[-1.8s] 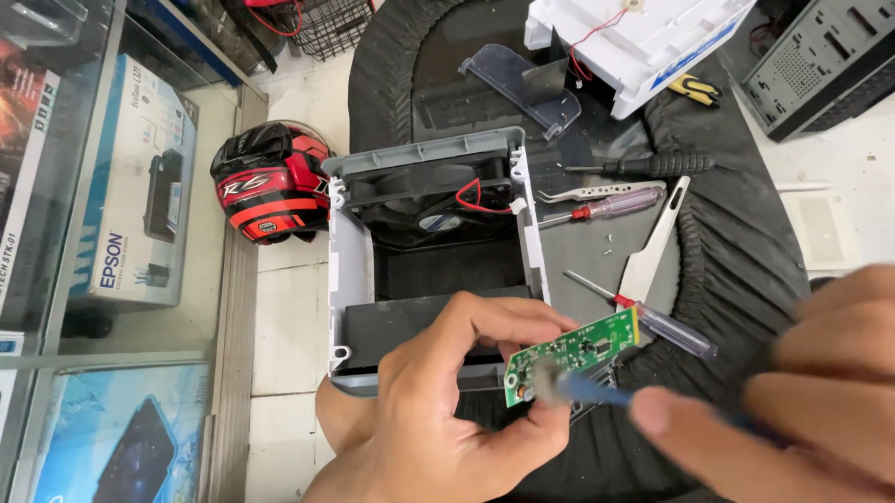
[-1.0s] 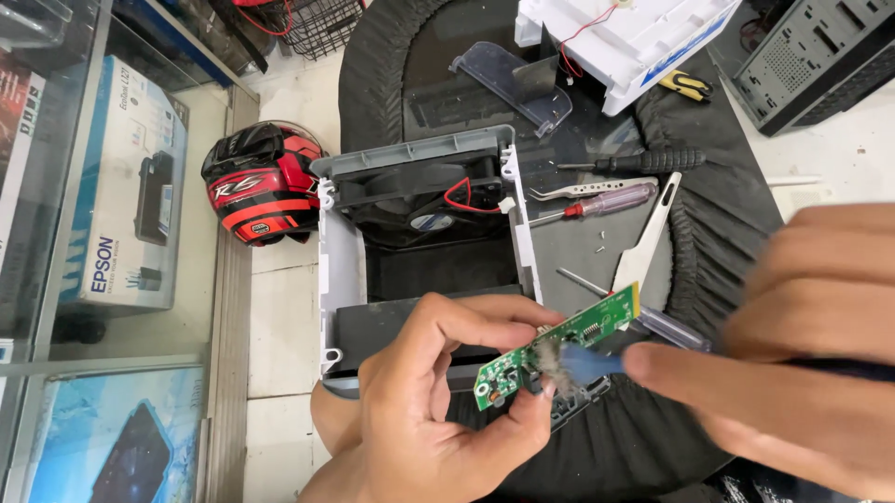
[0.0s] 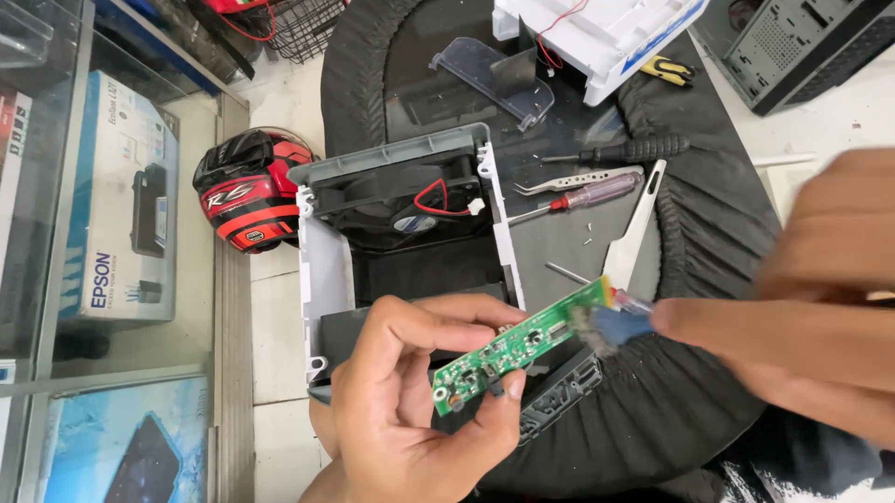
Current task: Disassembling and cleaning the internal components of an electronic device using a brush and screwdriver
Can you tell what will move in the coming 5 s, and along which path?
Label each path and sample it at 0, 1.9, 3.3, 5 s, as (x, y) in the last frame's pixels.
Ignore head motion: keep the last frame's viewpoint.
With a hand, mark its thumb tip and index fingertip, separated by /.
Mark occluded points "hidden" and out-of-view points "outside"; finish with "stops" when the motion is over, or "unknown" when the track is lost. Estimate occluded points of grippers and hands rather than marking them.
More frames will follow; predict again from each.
green and yellow circuit board: (522, 345) (598, 324) (476, 357) (538, 327)
blue cleaning brush: (668, 319) (843, 256) (729, 291) (802, 276)
left hand: (518, 377)/(481, 346) (579, 352)/(585, 279) (597, 312)/(587, 314) (544, 321)/(513, 276)
right hand: (734, 266)/(729, 246) (884, 309)/(879, 313) outside/(824, 259) (877, 348)/(839, 276)

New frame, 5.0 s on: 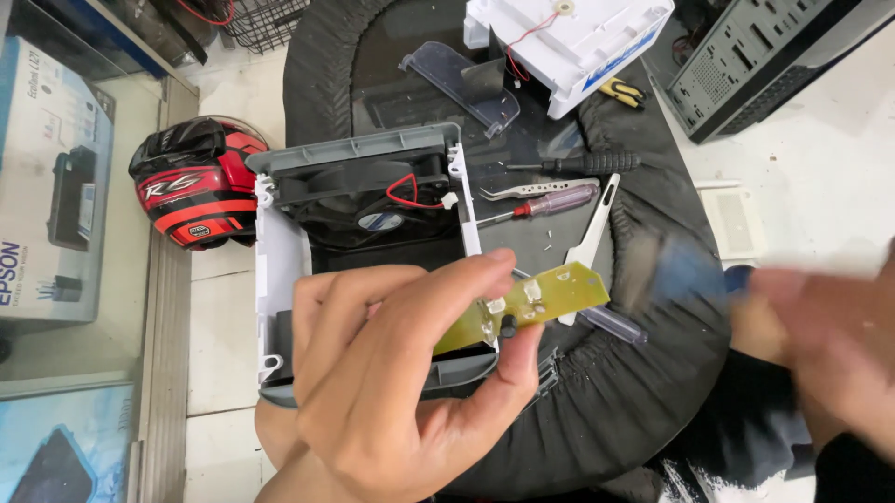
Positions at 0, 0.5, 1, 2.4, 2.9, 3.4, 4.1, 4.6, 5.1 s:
green and yellow circuit board: (517, 307) (501, 314) (455, 313) (513, 333) (532, 352) (490, 341) (470, 336) (463, 335) (441, 327)
blue cleaning brush: (734, 279) (749, 263) (611, 392) (622, 341) (630, 363) (729, 197) (640, 230) (640, 217) (614, 225)
left hand: (522, 302)/(495, 258) (519, 302)/(483, 249) (464, 327)/(443, 256) (489, 365)/(475, 312) (516, 378)/(514, 308) (453, 375)/(443, 325) (427, 367)/(412, 325) (424, 365)/(402, 318) (403, 360)/(377, 311)
right hand: (794, 342)/(764, 280) (834, 332)/(798, 270) (676, 364)/(621, 369) (682, 373)/(626, 311) (696, 345)/(649, 304) (749, 222)/(722, 181) (638, 231)/(619, 228) (632, 233)/(619, 228) (620, 245)/(606, 224)

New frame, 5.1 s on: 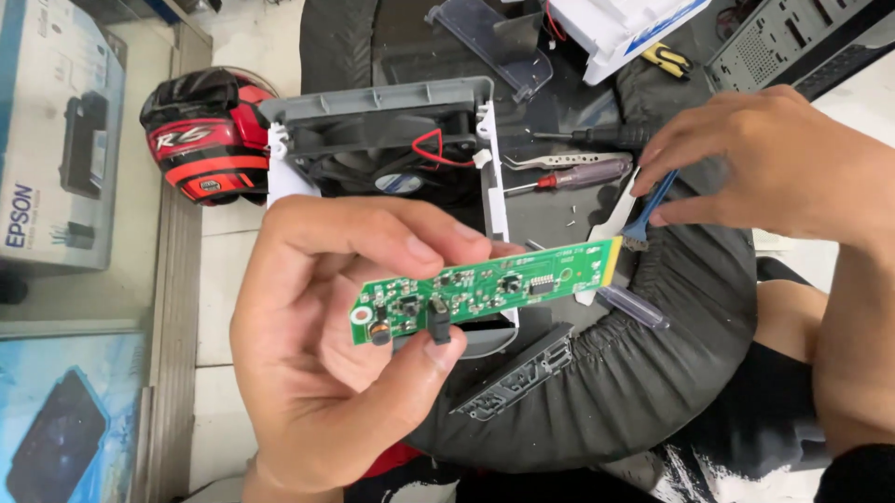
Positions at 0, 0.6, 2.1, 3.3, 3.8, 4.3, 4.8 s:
green and yellow circuit board: (487, 289) (495, 286) (553, 290) (621, 139) (610, 147) (647, 114) (650, 212)
left hand: (442, 322)/(416, 266) (455, 323)/(434, 270) (513, 357)/(488, 279) (383, 289)/(289, 188) (363, 300)/(266, 182) (294, 287)/(205, 191) (324, 459)/(320, 473)
right hand: (654, 223)/(641, 201) (641, 188)/(619, 172) (623, 280)/(663, 222) (682, 173)/(704, 105) (675, 170)/(683, 115) (711, 138)/(719, 89) (703, 224)/(683, 201)

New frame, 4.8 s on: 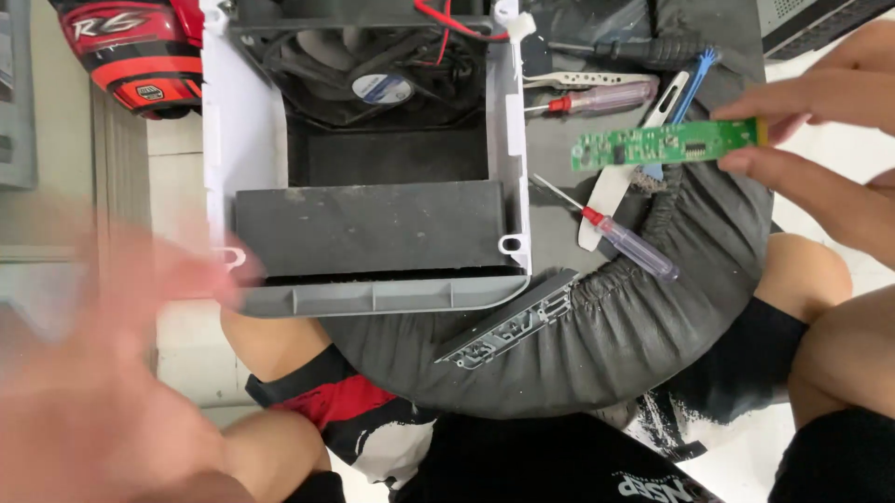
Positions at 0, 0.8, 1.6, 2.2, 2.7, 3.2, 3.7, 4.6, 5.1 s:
green and yellow circuit board: (667, 142) (591, 359) (567, 301) (511, 313) (506, 309) (497, 305) (494, 311) (510, 306) (523, 324)
gray plastic button panel: (510, 324) (504, 319) (494, 314) (474, 312) (471, 310) (461, 312) (456, 313) (510, 321) (520, 329)
left hand: (293, 405)/(288, 419) (457, 352)/(432, 332) (455, 349)/(427, 326) (445, 347)/(424, 321) (444, 342)/(427, 318) (431, 334)/(426, 320) (435, 330)/(429, 320) (424, 334)/(429, 330) (424, 347)/(427, 345)
right hand: (726, 159)/(706, 132) (647, 354)/(611, 320) (623, 303)/(596, 264) (565, 312)/(553, 277) (551, 304)/(561, 279) (544, 276)/(570, 274) (557, 267)/(569, 266) (566, 266)/(573, 264) (597, 296)/(597, 288)

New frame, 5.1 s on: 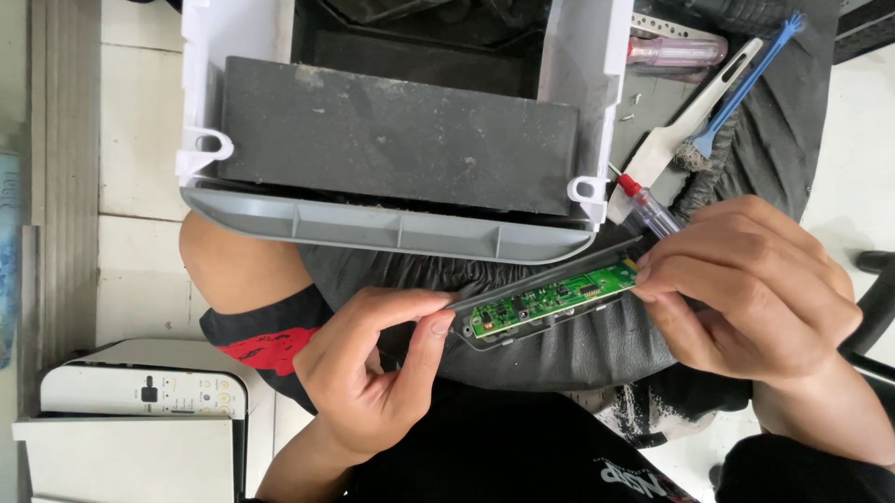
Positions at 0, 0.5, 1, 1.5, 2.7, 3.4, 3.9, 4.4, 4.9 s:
green and yellow circuit board: (554, 298) (560, 313) (561, 316) (552, 319) (573, 329) (545, 310) (540, 298) (531, 300) (548, 333)
gray plastic button panel: (550, 302) (553, 316) (546, 318) (542, 326) (536, 298) (522, 290) (530, 301) (531, 317) (545, 344)
left hand: (438, 308)/(441, 307) (436, 318)/(434, 316) (432, 322)/(432, 320) (430, 324)/(430, 319) (437, 316)/(445, 310) (448, 317)/(460, 303) (442, 306)/(476, 310) (430, 306)/(461, 312) (430, 327)/(465, 342)
right hand: (651, 277)/(648, 268) (654, 294)/(658, 287) (644, 298)/(658, 290) (645, 316)/(649, 298) (659, 321)/(649, 310) (628, 283)/(624, 263) (610, 279)/(603, 268) (608, 292)/(601, 268) (642, 339)/(628, 302)

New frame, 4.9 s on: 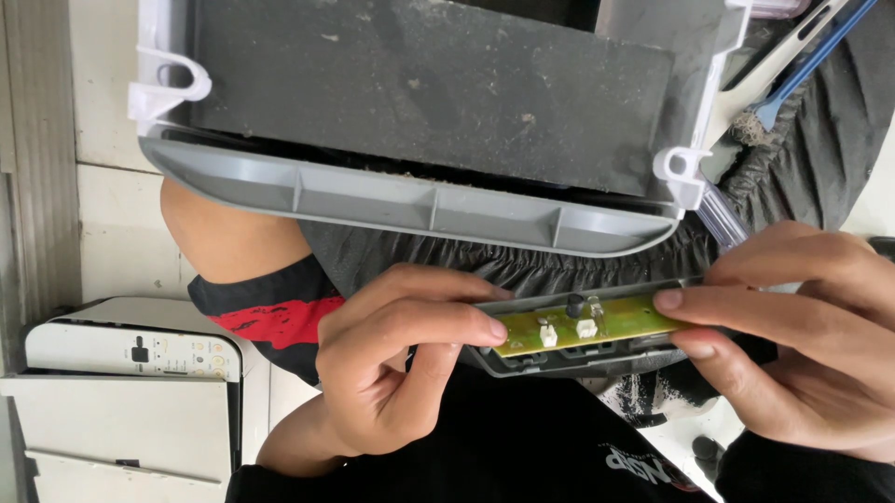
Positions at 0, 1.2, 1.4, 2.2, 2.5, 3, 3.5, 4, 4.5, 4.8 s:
green and yellow circuit board: (587, 323) (585, 343) (593, 352) (606, 389) (582, 386) (573, 371) (568, 393) (568, 336) (580, 320) (579, 331)
gray plastic button panel: (583, 335) (585, 348) (596, 326) (617, 350) (589, 349) (578, 337) (570, 357) (569, 340) (579, 332) (575, 332)
left hand: (451, 313)/(491, 330) (456, 335)/(494, 347) (470, 364)/(490, 364) (488, 383)/(482, 361) (477, 383)/(462, 349) (466, 372)/(459, 350) (467, 393)/(455, 341) (431, 306)/(454, 324) (517, 391)/(457, 312) (516, 372)/(469, 331)
right hand: (692, 332)/(679, 290) (688, 361)/(663, 330) (688, 363)/(659, 333) (723, 400)/(696, 388) (678, 402)/(708, 370) (697, 373)/(716, 353) (673, 402)/(699, 414) (669, 375)/(709, 346) (687, 354)/(722, 310) (683, 354)/(725, 339)

